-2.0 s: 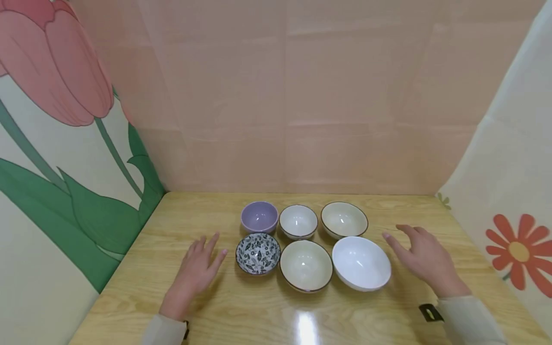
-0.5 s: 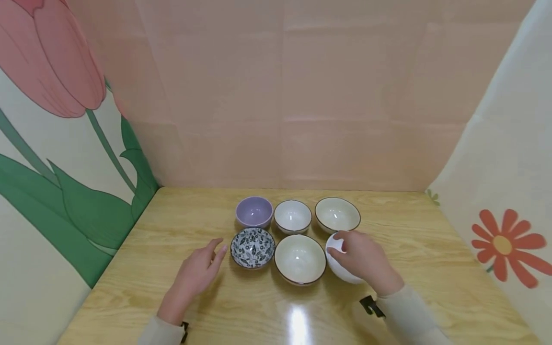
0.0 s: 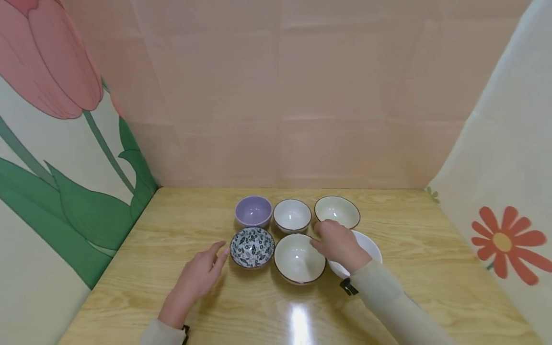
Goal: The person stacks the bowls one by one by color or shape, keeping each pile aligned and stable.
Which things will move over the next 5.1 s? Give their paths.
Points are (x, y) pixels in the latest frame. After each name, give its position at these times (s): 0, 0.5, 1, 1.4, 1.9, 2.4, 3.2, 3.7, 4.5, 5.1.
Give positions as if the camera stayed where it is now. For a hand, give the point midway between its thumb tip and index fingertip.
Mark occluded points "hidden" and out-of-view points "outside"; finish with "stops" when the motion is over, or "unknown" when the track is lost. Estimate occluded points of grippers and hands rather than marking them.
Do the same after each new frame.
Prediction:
cream bowl with brown rim: (299, 259) (299, 259) (299, 258) (300, 258) (299, 260) (299, 259) (299, 254) (304, 250) (321, 247) (335, 243)
left hand: (242, 245) (245, 248) (248, 248) (250, 248) (252, 247) (260, 247) (265, 243) (274, 237) (287, 242) (296, 241)
right hand: (329, 241) (322, 240) (323, 242) (321, 241) (322, 242) (325, 243) (322, 235) (330, 233) (349, 231) (363, 228)

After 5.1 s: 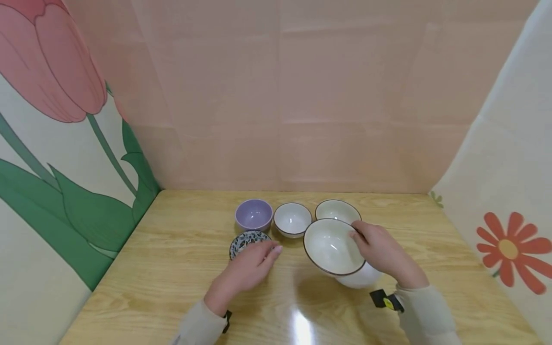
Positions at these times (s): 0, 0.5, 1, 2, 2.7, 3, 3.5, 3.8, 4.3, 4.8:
cream bowl with brown rim: (335, 247) (346, 246) (352, 247) (356, 250) (356, 251) (355, 252) (354, 252) (354, 254) (353, 254) (350, 255)
left hand: (295, 245) (311, 244) (323, 242) (341, 240) (344, 242) (343, 243) (343, 243) (343, 246) (342, 246) (340, 249)
right hand: (363, 232) (374, 232) (381, 234) (387, 238) (386, 239) (385, 239) (386, 240) (386, 241) stops

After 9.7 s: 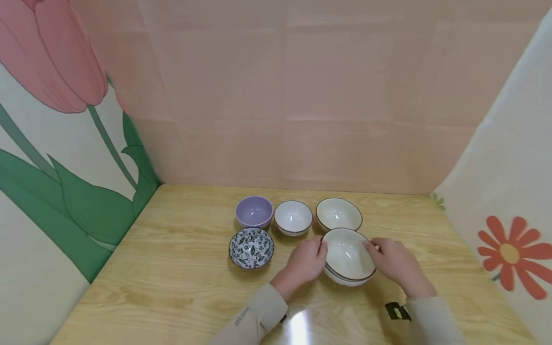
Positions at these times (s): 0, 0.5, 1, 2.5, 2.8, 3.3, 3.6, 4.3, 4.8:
cream bowl with brown rim: (338, 216) (338, 216) (338, 216) (349, 214) (355, 211) (359, 209) (361, 209) (359, 214) (359, 224)
right hand: (380, 244) (379, 217) (372, 215) (380, 216) (386, 211) (390, 210) (392, 208) (391, 210) (390, 218)

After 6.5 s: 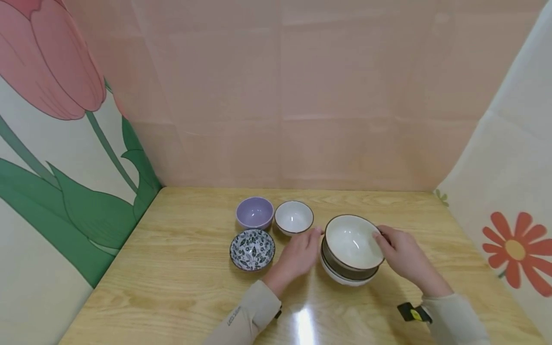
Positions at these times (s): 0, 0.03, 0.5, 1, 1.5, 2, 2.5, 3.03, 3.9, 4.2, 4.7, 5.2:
left hand: (336, 228) (336, 228) (342, 236) (342, 233) (341, 233) (341, 233) (341, 236) (340, 236) (341, 243) stops

